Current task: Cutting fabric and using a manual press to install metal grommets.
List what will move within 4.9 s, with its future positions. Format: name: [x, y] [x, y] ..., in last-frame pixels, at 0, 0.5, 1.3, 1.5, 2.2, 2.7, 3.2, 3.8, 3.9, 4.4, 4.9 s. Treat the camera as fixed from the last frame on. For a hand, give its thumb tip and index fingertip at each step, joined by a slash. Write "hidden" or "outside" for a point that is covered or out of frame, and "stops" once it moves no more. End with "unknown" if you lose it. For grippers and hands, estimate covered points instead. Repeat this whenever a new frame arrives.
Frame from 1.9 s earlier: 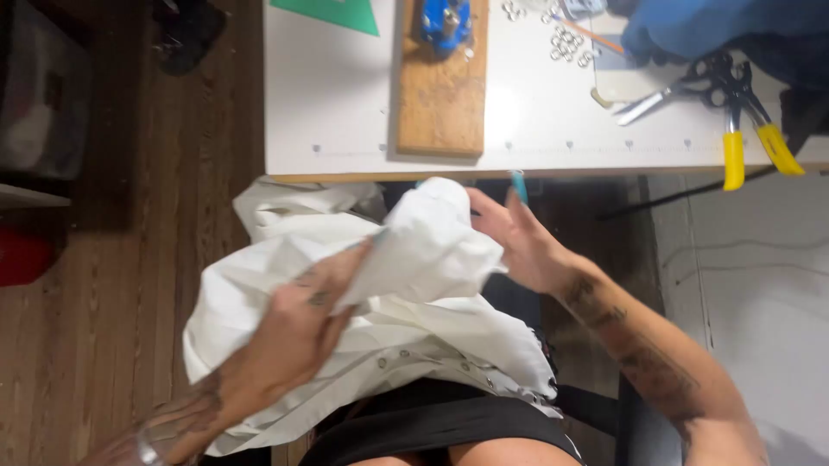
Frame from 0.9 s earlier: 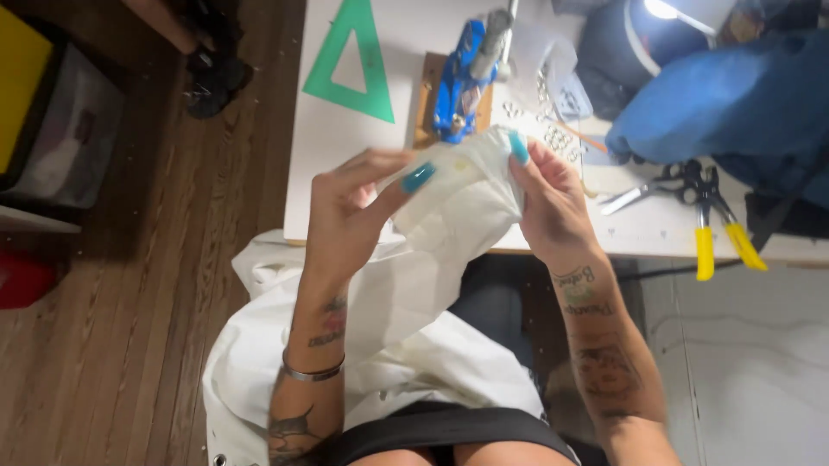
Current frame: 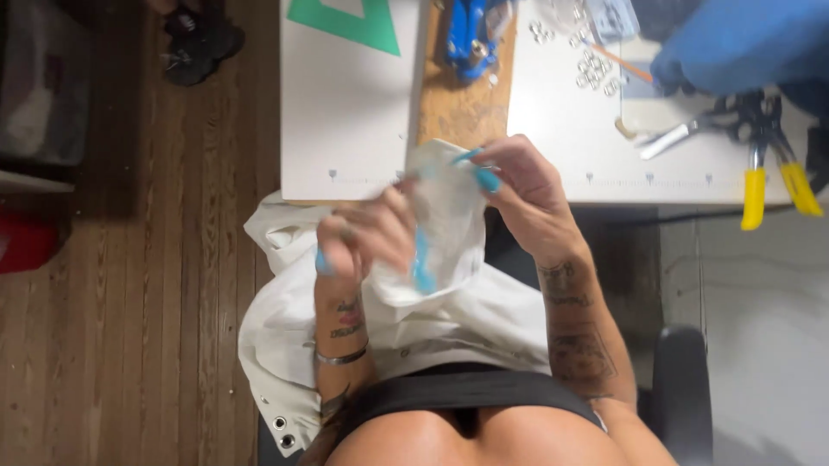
white shirt: [408, 291] [417, 286] [420, 258] [438, 258] [419, 271] [409, 276] [419, 290] stops
black-handled scissors: [700, 123] [700, 123] [700, 123] [700, 123] [692, 140] [778, 155] [563, 189] [566, 194] [562, 195] [558, 198] [549, 205]
left hand: [328, 237]/[382, 240] [444, 185]/[431, 180] [447, 178]/[420, 128] [436, 174]/[420, 155] [432, 170]/[441, 156] [442, 184]/[457, 173] [476, 211]/[489, 186] [478, 216]/[494, 192] [475, 217]/[490, 190] [479, 212]/[494, 193] [482, 211]/[500, 195]
right hand: [485, 181]/[484, 155] [498, 221]/[501, 194] [504, 158]/[504, 164] [591, 151]/[595, 137] [736, 123]/[721, 102] [739, 210]/[784, 178] [567, 232]/[634, 183] [567, 230]/[641, 181] [565, 234]/[639, 184] [560, 233]/[623, 203] [550, 246]/[591, 217]

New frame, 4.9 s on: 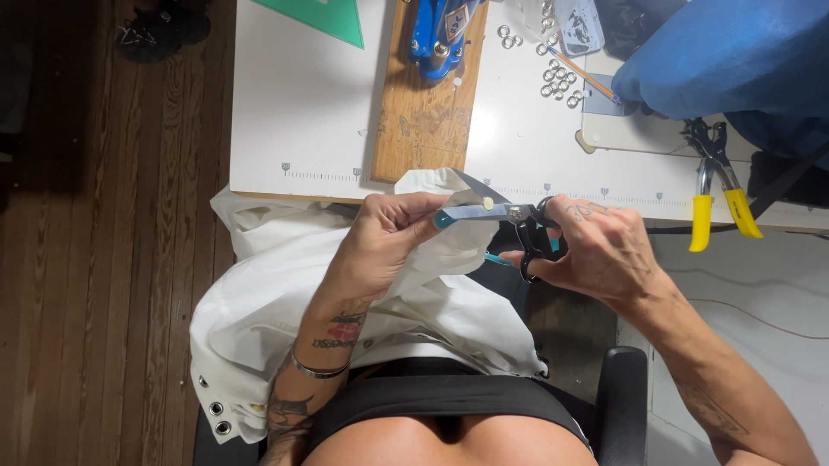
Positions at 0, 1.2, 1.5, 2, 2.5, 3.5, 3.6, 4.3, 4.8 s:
black-handled scissors: [516, 211] [541, 217] [542, 212] [543, 210] [543, 213] [554, 218] [551, 219] [547, 221] [570, 204]
left hand: [445, 220]/[464, 203] [455, 227]/[470, 198] [449, 227]/[463, 195] [455, 233]/[470, 196] [453, 231]/[469, 202] [454, 242]/[471, 203] [451, 243]/[469, 204] [465, 237]/[482, 210] [471, 235]/[485, 206]
right hand: [514, 254]/[555, 227] [536, 255]/[601, 221] [545, 248]/[614, 217] [545, 244]/[621, 215] [549, 244]/[618, 213] [565, 251]/[637, 213] [568, 252]/[640, 214] [553, 269]/[621, 227] [555, 261]/[598, 226]

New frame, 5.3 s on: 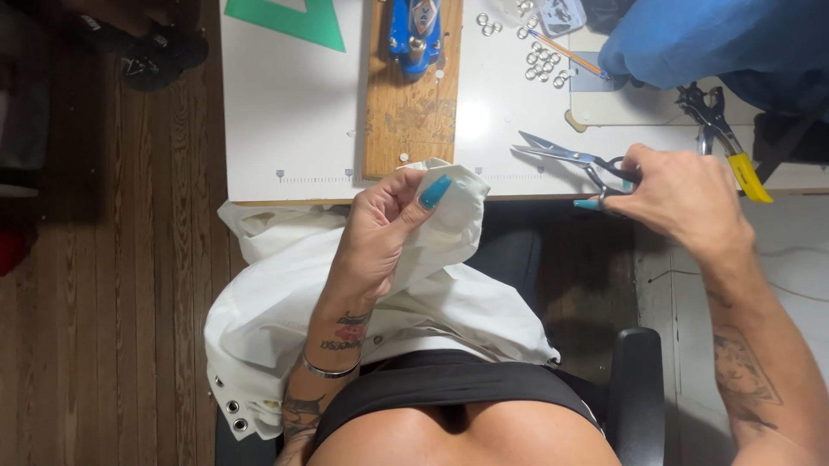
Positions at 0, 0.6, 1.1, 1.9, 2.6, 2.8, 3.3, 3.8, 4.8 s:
white shirt: [386, 300] [385, 289] [394, 291] [383, 292] [389, 282] [386, 281] [379, 290] [381, 290] [368, 301]
black-handled scissors: [586, 160] [603, 224] [592, 209] [604, 276] [543, 270] [531, 265] [523, 268] [539, 274] [611, 284]
left hand: [433, 197]/[442, 184] [446, 199]/[450, 172] [463, 211]/[468, 183] [469, 185]/[461, 148] [481, 197]/[478, 167] [476, 196]/[467, 156] [464, 191]/[465, 164] [473, 195]/[479, 169] [495, 199]/[515, 178]
right hand: [599, 200]/[633, 175] [629, 271]/[687, 254] [629, 270]/[682, 235] [608, 345]/[593, 301] [612, 330]/[557, 340] [553, 328]/[538, 334] [539, 333]/[532, 333] [556, 340]/[558, 339] [644, 358]/[672, 354]

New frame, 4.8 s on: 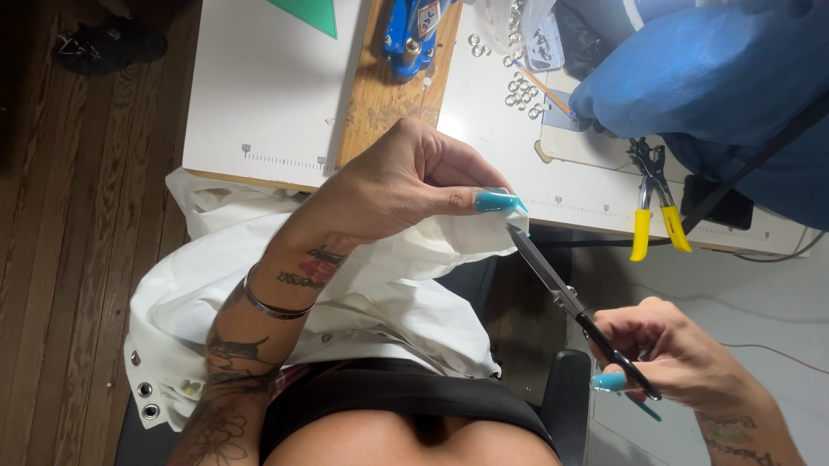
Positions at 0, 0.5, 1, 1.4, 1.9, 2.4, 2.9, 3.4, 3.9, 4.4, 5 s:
white shirt: [343, 291] [351, 292] [348, 294] [349, 292] [349, 296] [347, 299] [341, 302] [354, 295] [277, 295] [284, 293] [262, 279]
black-handled scissors: [570, 302] [570, 301] [566, 302] [565, 305] [566, 306] [563, 304] [557, 305] [581, 203] [557, 169] [575, 172] [575, 172]
left hand: [486, 205]/[505, 187] [489, 198]/[505, 183] [486, 201]/[503, 186] [484, 208]/[504, 191] [488, 208]/[505, 191] [484, 213]/[507, 194] [477, 201]/[501, 185] [331, 297]/[331, 284] outside/[13, 311] [76, 251]/[73, 239] [149, 203]/[163, 177]
right hand: [595, 373]/[617, 371] [610, 384]/[615, 372] [598, 376]/[608, 373] [589, 377]/[608, 379] [603, 386]/[612, 375] [590, 382]/[605, 374] [587, 377]/[597, 371] [599, 229]/[614, 216] [599, 192]/[601, 173] [435, 185]/[422, 143] [505, 128]/[508, 109]

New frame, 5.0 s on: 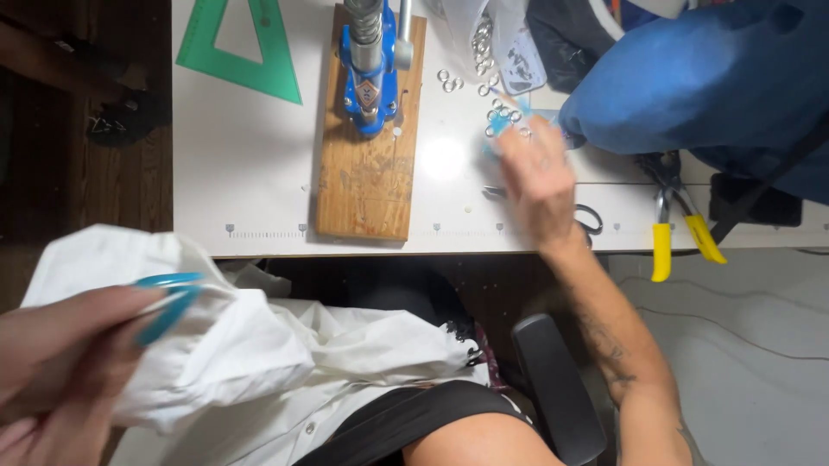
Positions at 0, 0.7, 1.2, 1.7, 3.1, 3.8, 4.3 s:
white shirt: [253, 362] [309, 321] [342, 320] [346, 321] [342, 335] [327, 336] [325, 337]
clear plastic bag of grommets: [473, 32] [473, 32] [473, 32] [476, 10] outside [456, 4] [456, 4]
left hand: [141, 315]/[153, 286] [234, 312]/[246, 287] [296, 296]/[309, 272] [295, 298]/[298, 282] [295, 311]/[296, 295] [291, 315]/[297, 296] [290, 321]/[295, 303]
right hand: [493, 157]/[492, 140] [490, 117]/[484, 94] [505, 85]/[486, 59] [535, 29]/[521, 5] [449, 8]/outside [531, 78]/[500, 46] [483, 74]/[451, 42]

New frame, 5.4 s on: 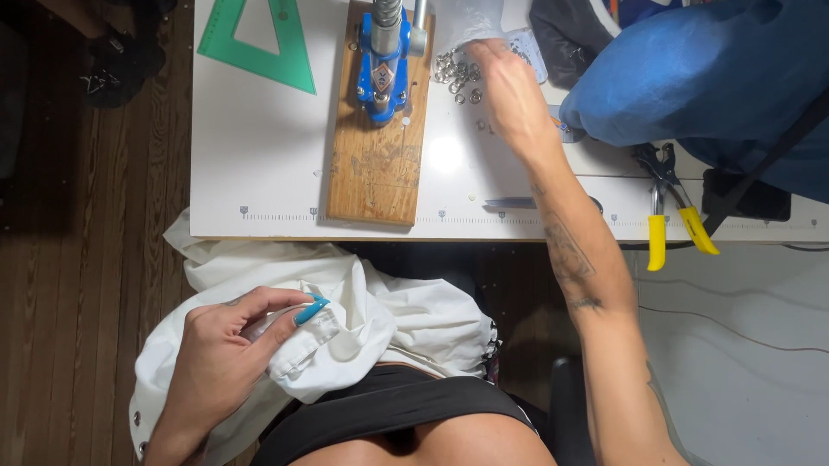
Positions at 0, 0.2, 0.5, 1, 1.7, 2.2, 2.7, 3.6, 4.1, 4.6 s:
white shirt: [317, 326] [312, 323] [314, 321] [310, 315] [310, 316] [310, 318] [307, 320] [328, 302] [342, 275] [330, 248]
left hand: [301, 314]/[307, 296] [298, 311]/[303, 293] [299, 312]/[302, 295] [285, 309]/[286, 292] [280, 309]/[282, 292] [280, 311]/[279, 293] [278, 310]/[278, 292] [338, 195]/[340, 183] [306, 227]/[305, 214] [269, 217]/[263, 199]
right hand: [497, 75]/[473, 48] [513, 95]/[484, 67] [490, 80]/[471, 50] [498, 107]/[471, 85] [498, 102]/[481, 74] [494, 128]/[479, 105] [498, 134]/[478, 113] [391, 246]/[381, 244] [536, 175]/[542, 149] [492, 155]/[526, 141]

